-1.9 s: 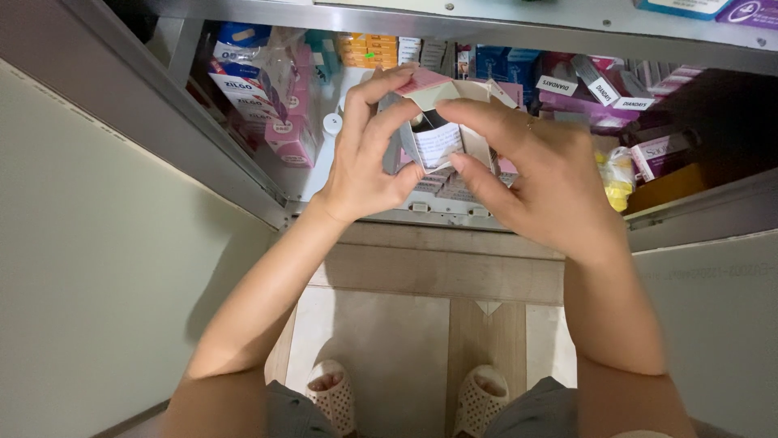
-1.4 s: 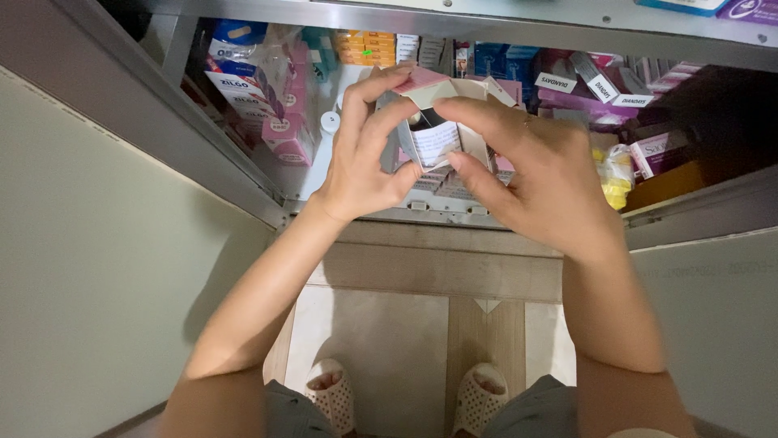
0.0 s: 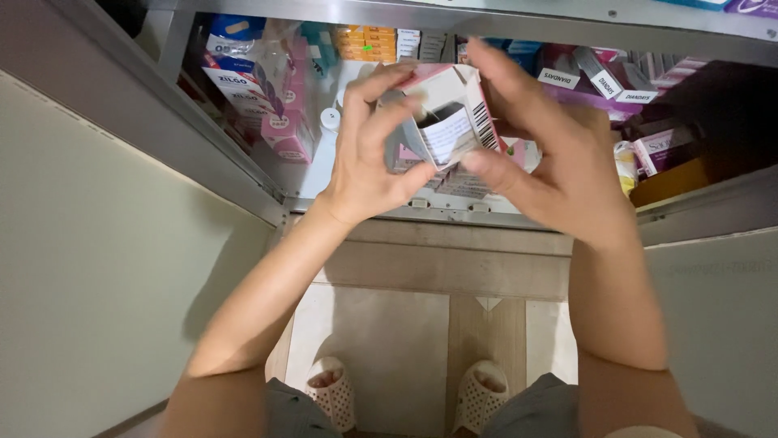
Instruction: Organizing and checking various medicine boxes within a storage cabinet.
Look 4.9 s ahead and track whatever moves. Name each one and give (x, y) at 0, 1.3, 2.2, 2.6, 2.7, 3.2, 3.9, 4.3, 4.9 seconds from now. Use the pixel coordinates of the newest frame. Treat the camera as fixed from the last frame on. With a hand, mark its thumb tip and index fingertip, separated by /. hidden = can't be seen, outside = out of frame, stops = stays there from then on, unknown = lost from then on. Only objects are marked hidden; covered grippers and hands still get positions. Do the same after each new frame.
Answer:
pink and grey medicine box: (447, 116) (425, 111) (436, 116) (576, 150) (605, 143) (592, 138) (587, 125) stops
light blue and white medicine box: hidden hidden hidden hidden hidden (536, 135) (536, 135) (531, 140) (546, 149)
left hand: (437, 158)/(415, 98) (446, 144)/(415, 93) (447, 150)/(424, 83) (479, 197)/(492, 132) (477, 195)/(495, 136) (476, 208)/(506, 159) (409, 188)/(412, 168) (314, 205)/(311, 185) (350, 198)/(352, 180)
right hand: (463, 152)/(487, 51) (425, 144)/(451, 52) (422, 146)/(453, 46) (613, 149)/(592, 105) (637, 138)/(632, 123) (618, 142)/(613, 147) (611, 164)/(614, 176) (527, 174)/(538, 179) (549, 146)/(567, 152)

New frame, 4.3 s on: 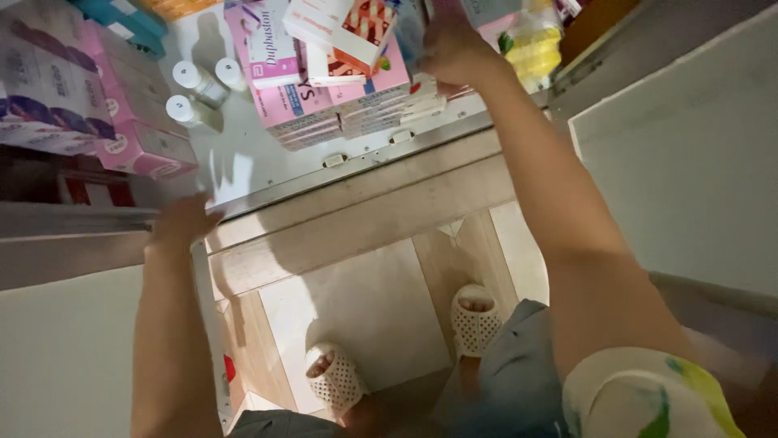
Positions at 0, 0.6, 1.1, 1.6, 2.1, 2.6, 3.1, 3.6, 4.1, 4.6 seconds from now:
light blue and white medicine box: (411, 34) (427, 39) (360, 110) (229, 106) (232, 107) (221, 105) (227, 100) (211, 97) (417, 13) (393, 36)
left hand: (228, 205)/(216, 186) (251, 186)/(245, 165) (349, 177)/(276, 102) (260, 147)/(153, 80) (255, 138)/(150, 66) (253, 139)/(151, 71) (257, 133)/(158, 67) (274, 149)/(203, 74) (265, 139)/(182, 80) (309, 178)/(195, 103)
right hand: (422, 77)/(437, 77) (424, 35)/(451, 32) (381, 53)/(407, 73) (231, 145)/(221, 89) (277, 107)/(199, 69) (232, 163)/(159, 58) (218, 151)/(175, 54) (206, 134)/(174, 63) (467, 43)/(439, 0) (472, 68)/outside

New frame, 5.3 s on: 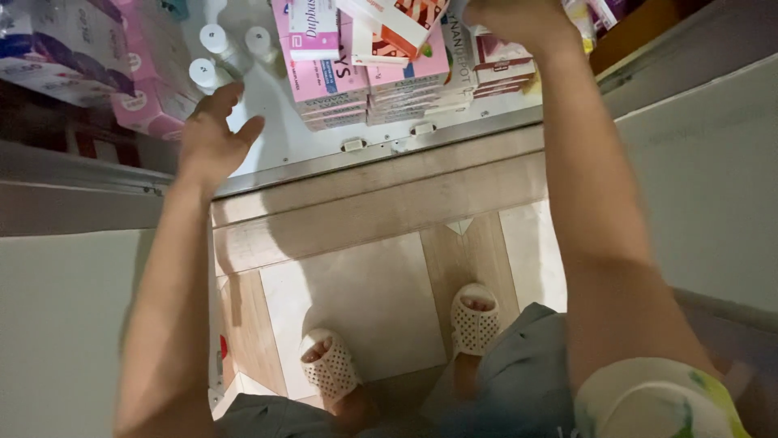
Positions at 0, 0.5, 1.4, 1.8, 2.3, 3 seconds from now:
light blue and white medicine box: hidden hidden outside outside (412, 18) (398, 32)
left hand: (261, 122)/(238, 85) (440, 131)/(407, 15) (541, 54)/outside (430, 99)/outside (435, 138)/(389, 39) (422, 133)/(369, 48)

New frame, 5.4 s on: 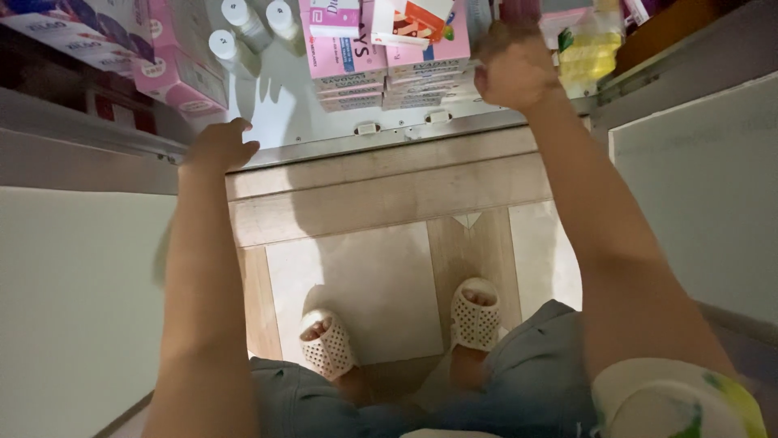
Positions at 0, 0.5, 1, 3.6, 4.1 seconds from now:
white and orange Stadmazol box: (416, 12) (416, 12) (396, 23) hidden (435, 26)
left hand: (255, 147)/(245, 125) (272, 86)/(266, 53) (326, 89)/(325, 24) (254, 160)/(247, 141) (261, 163)/(254, 143)
right hand: (485, 62)/(489, 44) (442, 11)/(460, 5) (367, 40)/(407, 7) unknown

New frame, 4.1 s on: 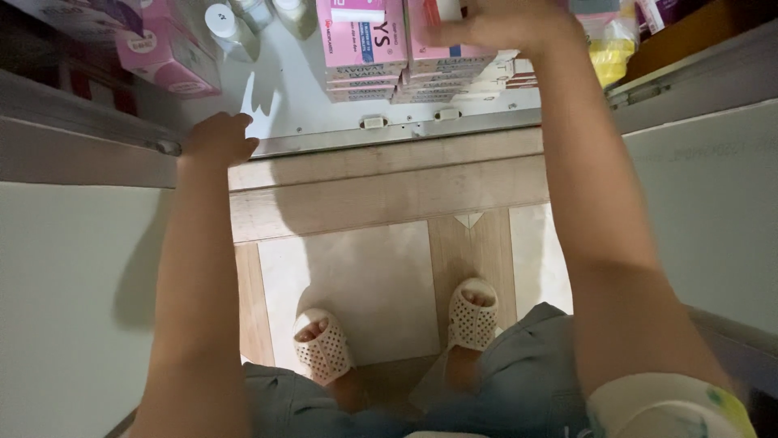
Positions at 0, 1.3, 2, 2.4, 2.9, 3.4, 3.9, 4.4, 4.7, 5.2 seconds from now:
white and orange Stadmazol box: (450, 12) (42, 65) (54, 66) (17, 103) (83, 134) (39, 111) (72, 130) (153, 153) (108, 163) outside
left hand: (254, 143)/(247, 122) (122, 205)/outside (93, 180)/(24, 82) (64, 176)/outside (153, 211)/outside (131, 211)/outside (117, 213)/(5, 163) (223, 229)/(4, 138) (179, 198)/outside (100, 181)/outside
right hand: (425, 40)/(447, 23) outside (116, 152)/outside (120, 161)/outside (132, 75)/(85, 19) (107, 113)/outside (135, 99)/outside (132, 86)/(92, 44) (105, 114)/(80, 65) (122, 146)/(37, 69)

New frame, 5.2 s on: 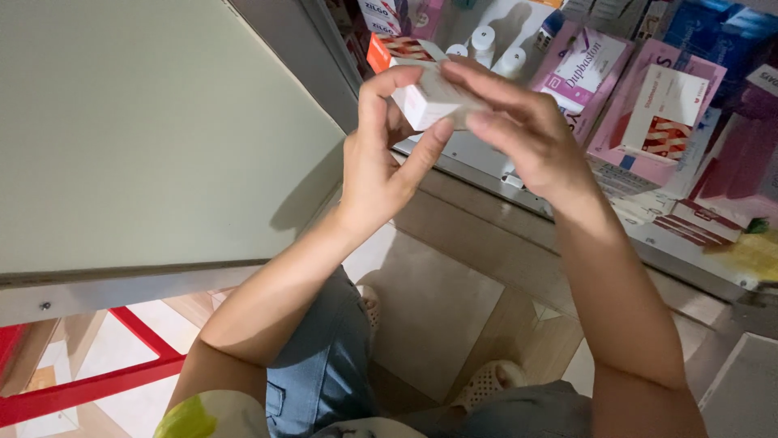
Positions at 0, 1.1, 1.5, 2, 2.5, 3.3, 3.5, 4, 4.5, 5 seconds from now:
white and orange Stadmazol box: (423, 80) (443, 85) (445, 87) (443, 88) (442, 84) (431, 74) (425, 62) (448, 60) (456, 61) (442, 74)
left hand: (444, 127)/(409, 81) (423, 113)/(404, 64) (432, 118)/(409, 65) (432, 120)/(407, 68) (431, 119)/(404, 73) (437, 119)/(400, 82) (436, 115)/(395, 91) (453, 137)/(415, 110) (449, 135)/(401, 69) (439, 135)/(414, 70)
right hand: (474, 118)/(459, 59) (471, 114)/(478, 47) (472, 115)/(480, 49) (467, 116)/(477, 50) (469, 112)/(477, 46) (458, 118)/(467, 49) (453, 123)/(462, 50) (479, 108)/(511, 18) (476, 113)/(517, 11) (478, 117)/(499, 22)

